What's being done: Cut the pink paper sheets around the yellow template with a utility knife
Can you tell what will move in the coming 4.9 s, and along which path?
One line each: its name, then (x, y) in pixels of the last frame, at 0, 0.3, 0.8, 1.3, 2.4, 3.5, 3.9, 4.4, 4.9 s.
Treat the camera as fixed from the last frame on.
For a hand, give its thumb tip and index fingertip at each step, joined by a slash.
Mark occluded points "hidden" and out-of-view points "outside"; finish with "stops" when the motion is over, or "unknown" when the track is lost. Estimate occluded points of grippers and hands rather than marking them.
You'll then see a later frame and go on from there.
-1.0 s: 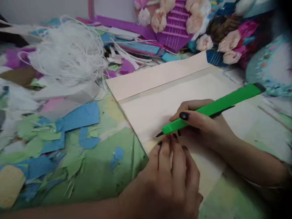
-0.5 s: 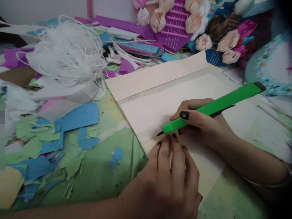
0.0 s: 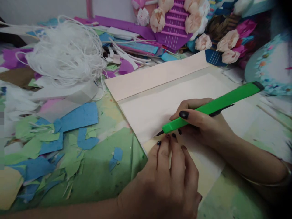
right hand: (175, 113)/(176, 123) (174, 113)/(176, 123) (175, 110)/(179, 122) (175, 110)/(178, 123) (177, 109)/(178, 121) (179, 107)/(180, 119) (177, 110)/(179, 121) (179, 109)/(180, 121) (179, 108)/(181, 118)

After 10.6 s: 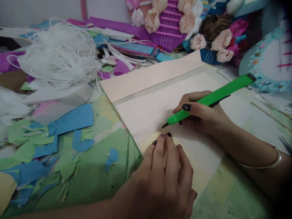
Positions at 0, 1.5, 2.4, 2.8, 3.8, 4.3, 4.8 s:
right hand: (177, 105)/(180, 114) (179, 103)/(180, 112) (180, 104)/(181, 112) (181, 104)/(180, 111) (183, 100)/(187, 109) (183, 102)/(186, 110) (182, 102)/(183, 111)

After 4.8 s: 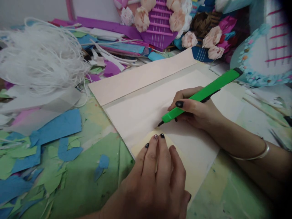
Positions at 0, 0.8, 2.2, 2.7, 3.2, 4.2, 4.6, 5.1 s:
green utility knife: (200, 96) (199, 95) (200, 94) (199, 94) (200, 94) (205, 93) stops
yellow paper template: (165, 173) (165, 173) (165, 173) (165, 173) (165, 173) outside outside hidden
left hand: (185, 185)/(175, 149) (185, 184)/(175, 149) (185, 183)/(175, 150) (187, 184)/(175, 150) (186, 184)/(175, 150) (195, 208)/(166, 176) (133, 201)/(133, 185) outside/(207, 208)
right hand: (173, 102)/(174, 111) (174, 102)/(177, 110) (175, 101)/(181, 108) (173, 102)/(178, 108) (173, 102)/(179, 108) (187, 89)/(181, 100) (193, 86)/(187, 97) (193, 89)/(187, 96)

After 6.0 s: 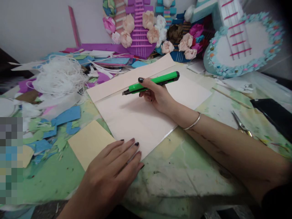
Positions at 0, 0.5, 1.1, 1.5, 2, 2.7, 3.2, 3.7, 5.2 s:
green utility knife: (152, 83) (169, 62) (182, 131) (175, 138) (174, 140) (175, 141) (170, 140) (171, 138) (179, 141)
pale pink paper sheets: (147, 103) (146, 110) (145, 107) (145, 109) (144, 108) (145, 108) (146, 108) (146, 109) (148, 116)
left hand: (135, 162)/(142, 157) (123, 154)/(136, 143) (122, 158)/(137, 145) (118, 161)/(133, 143) (120, 158)/(131, 144) (122, 158)/(134, 143) (130, 155)/(138, 144) (132, 155)/(140, 145) (122, 164)/(136, 148)
right hand: (139, 79)/(142, 87) (144, 55)/(145, 58) (164, 148)/(159, 128) (160, 142)/(155, 134) (162, 138)/(159, 138) (162, 136)/(159, 136) (161, 133)/(158, 134) (161, 133)/(158, 134) (167, 137)/(158, 139)

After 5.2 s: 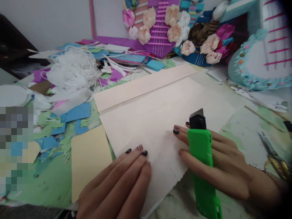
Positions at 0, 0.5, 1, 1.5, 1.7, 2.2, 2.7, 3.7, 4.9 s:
green utility knife: (203, 167) (197, 170) (207, 180) (204, 153) (192, 140) (187, 142) (187, 142) (189, 132) (189, 133)
pale pink paper sheets: (161, 123) (158, 121) (158, 120) (157, 120) (158, 114) (163, 113) (161, 111) (162, 116) (162, 115)
left hand: (135, 189)/(151, 168) (153, 193)/(165, 178) (161, 205)/(169, 184) (160, 210)/(167, 185) (152, 193)/(168, 178) (163, 199)/(166, 168) (157, 207)/(164, 170) (146, 215)/(150, 154) (140, 214)/(155, 164)
right hand: (186, 157)/(175, 158) (180, 159)/(174, 159) (191, 185)/(179, 173) (179, 152)/(174, 141) (175, 147)/(171, 130) (172, 149)/(167, 131) (172, 150)/(167, 132) (174, 136)/(170, 122) (174, 148)/(171, 123)

